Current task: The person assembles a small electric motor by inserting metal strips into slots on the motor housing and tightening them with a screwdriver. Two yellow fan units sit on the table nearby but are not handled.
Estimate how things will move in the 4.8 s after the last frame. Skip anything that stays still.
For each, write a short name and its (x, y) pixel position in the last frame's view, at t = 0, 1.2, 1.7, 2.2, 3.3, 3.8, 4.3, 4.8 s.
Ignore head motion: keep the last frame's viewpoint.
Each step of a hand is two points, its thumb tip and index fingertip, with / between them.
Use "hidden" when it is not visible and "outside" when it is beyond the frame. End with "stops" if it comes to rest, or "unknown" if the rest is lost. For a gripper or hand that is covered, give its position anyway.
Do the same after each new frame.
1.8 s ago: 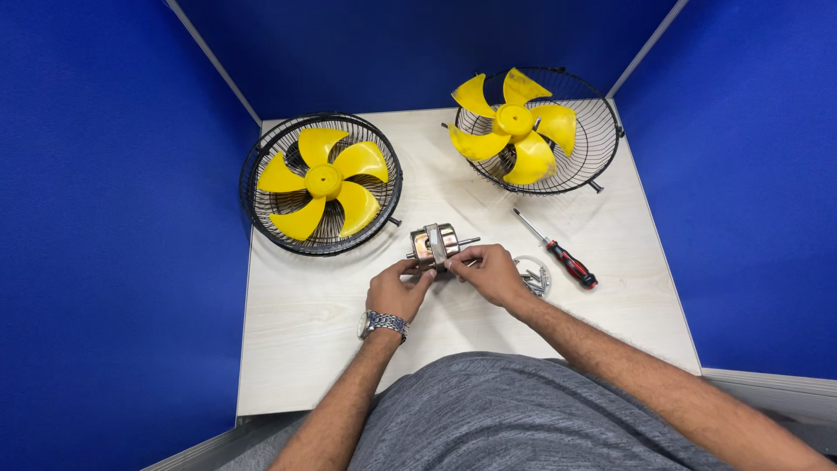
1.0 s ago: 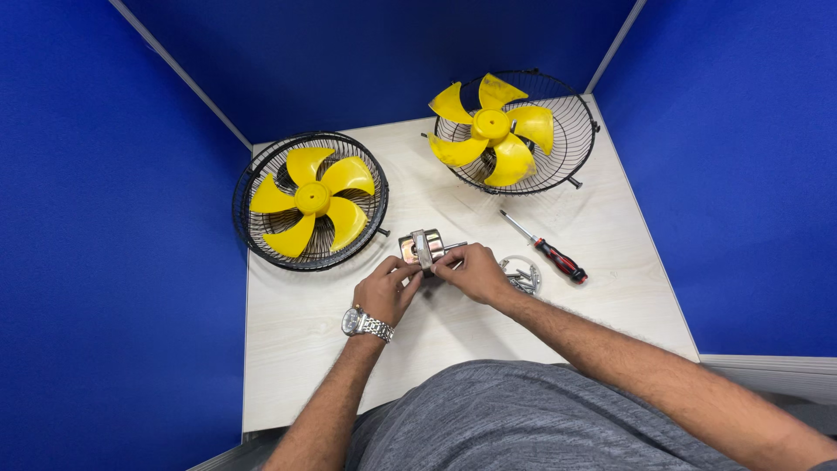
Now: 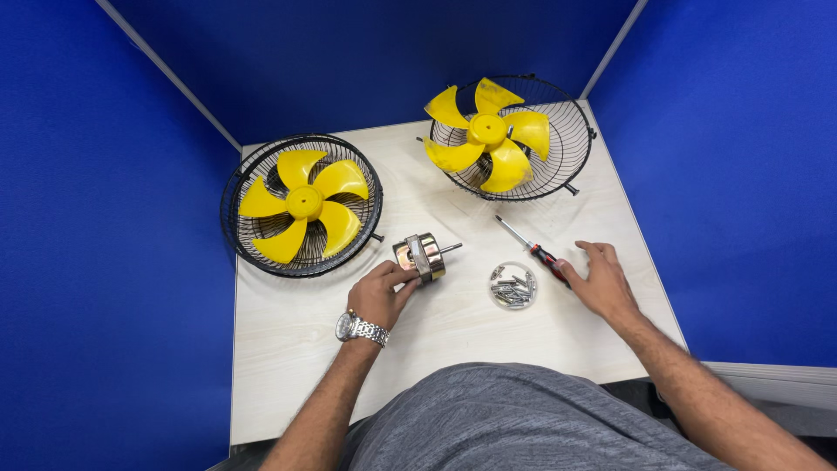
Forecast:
red and black screwdriver: (540, 254) (514, 254) (500, 256) (495, 255) (498, 271) (500, 264) (500, 279) (501, 282)
left hand: (416, 283)/(413, 277) (418, 290)/(417, 281) (417, 292)/(415, 283) (417, 294)/(416, 285) (415, 299)/(416, 291) (415, 297)/(416, 292) (418, 294)/(419, 248) (417, 291)/(416, 246)
right hand: (559, 266)/(577, 245) (548, 239)/(559, 230) (530, 241)/(542, 234) (533, 238)/(527, 234) (532, 246)/(528, 271) (528, 245)/(528, 258) (529, 277)/(522, 271) (524, 289)/(522, 282)

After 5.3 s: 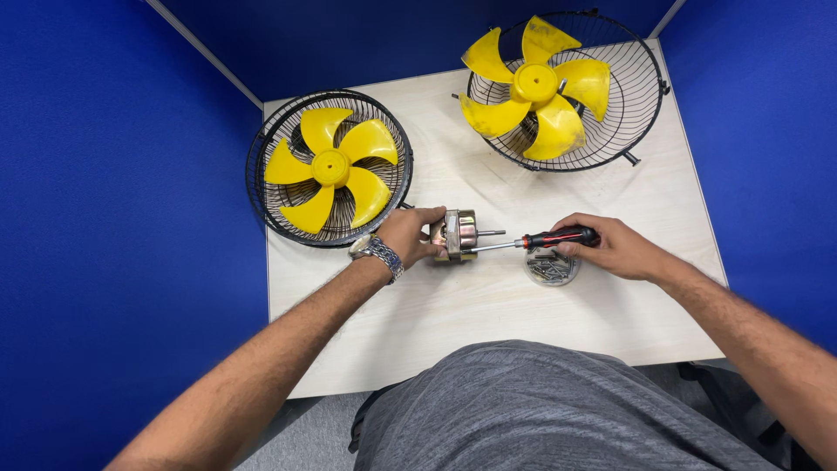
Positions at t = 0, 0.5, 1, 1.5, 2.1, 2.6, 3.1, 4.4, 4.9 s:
small metal electric motor: (454, 235) (464, 240) (462, 242) (463, 241) (463, 240) (464, 241) (465, 239) (466, 223) (464, 227)
red and black screwdriver: (535, 241) (535, 246) (527, 239) (527, 245) (525, 247) (527, 247) (530, 245) (608, 231) (615, 230)
left hand: (442, 254)/(443, 208) (447, 281)/(463, 205) (437, 276)/(446, 224) (440, 277)/(446, 221) (442, 277)/(448, 222) (443, 276)/(449, 222) (443, 275)/(448, 223) (473, 255)/(471, 199) (483, 235)/(470, 201)
right hand: (560, 249)/(553, 239) (559, 259)/(552, 237) (552, 253)/(551, 239) (551, 251)/(548, 253) (552, 253)/(548, 251) (550, 263)/(548, 256) (546, 251)/(543, 251) (613, 252)/(627, 235) (586, 255)/(589, 248)

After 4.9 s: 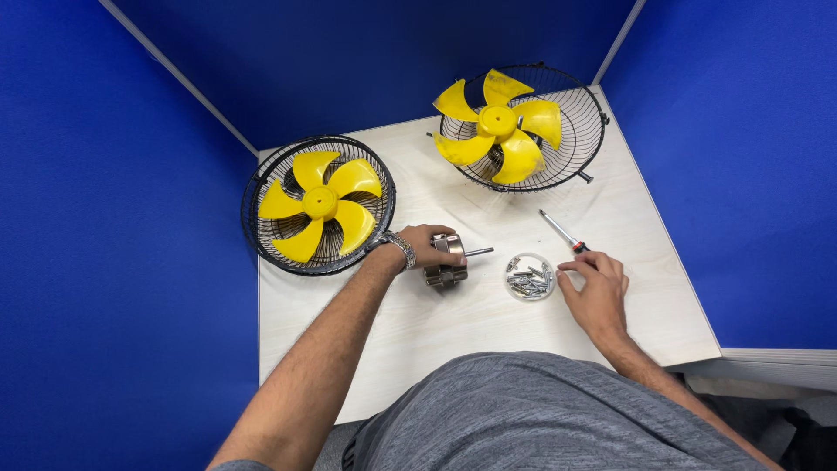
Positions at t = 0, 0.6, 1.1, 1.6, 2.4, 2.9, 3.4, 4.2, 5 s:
small metal screw: hidden hidden hidden hidden hidden hidden hidden (524, 275) (468, 292)
left hand: (464, 265)/(450, 235) (455, 254)/(417, 223) (432, 269)/(426, 239) (435, 263)/(422, 237) (441, 271)/(424, 239) (442, 273)/(424, 243) (440, 273)/(422, 241) (442, 282)/(423, 240) (468, 297)/(465, 286)
right hand: (561, 279)/(563, 273) (538, 281)/(538, 271) (545, 280)/(544, 268) (541, 278)/(546, 272) (569, 256)/(569, 235) (539, 279)/(534, 276) (530, 281)/(531, 275) (527, 281)/(531, 275) (473, 290)/(467, 299)

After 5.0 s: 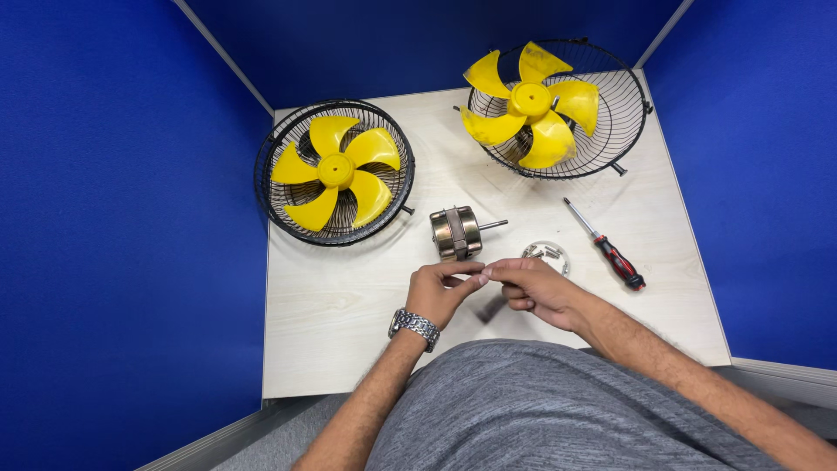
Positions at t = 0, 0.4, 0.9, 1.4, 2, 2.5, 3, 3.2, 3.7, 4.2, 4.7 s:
small metal screw: (485, 272) (478, 274) (436, 258) (450, 254) (453, 247) (456, 246) (450, 244) (454, 244) (455, 242) (454, 247) (448, 246)
left hand: (486, 277)/(483, 266) (477, 279)/(475, 272) (437, 259)/(433, 256) (451, 254)/(444, 252) (453, 250)/(447, 248) (455, 249)/(448, 246) (444, 243)/(441, 239) (449, 246)/(445, 242) (450, 244)/(444, 239) (448, 247)/(442, 242) (441, 246)/(437, 240)
right hand: (491, 271)/(484, 280) (487, 274)/(478, 282) (508, 265)/(497, 262) (492, 241)/(491, 244) (478, 243)/(479, 243) (477, 244)/(479, 244) (470, 251)/(469, 248) (473, 246)/(471, 246) (472, 244)/(472, 245) (468, 250)/(469, 248) (467, 245)/(468, 252)

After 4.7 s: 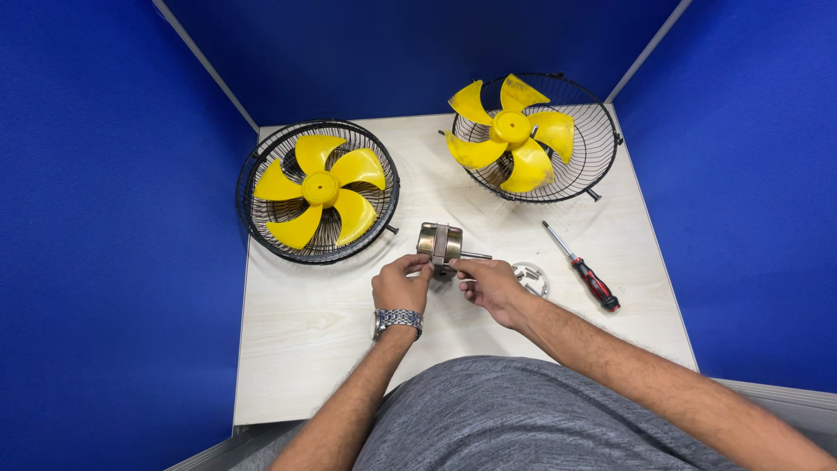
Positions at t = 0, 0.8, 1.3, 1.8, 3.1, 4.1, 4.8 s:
right hand: (454, 264)/(455, 271) (456, 261)/(455, 256) (447, 271)/(464, 251) (450, 266)/(462, 251) (449, 266)/(462, 247) (448, 267)/(461, 249) (449, 265)/(459, 254)

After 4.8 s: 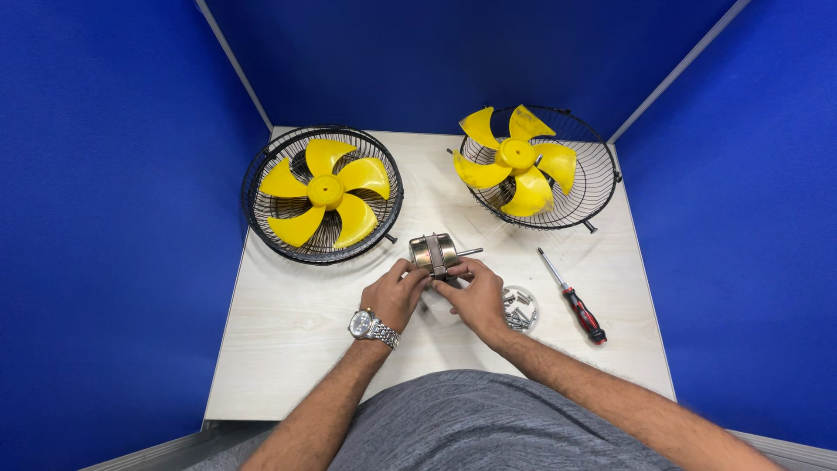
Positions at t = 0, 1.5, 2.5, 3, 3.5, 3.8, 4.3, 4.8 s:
left hand: (426, 281)/(425, 274) (426, 276)/(422, 271) (426, 274)/(411, 267) (424, 274)/(405, 270) (426, 274)/(403, 269) (429, 285)/(414, 267) stops

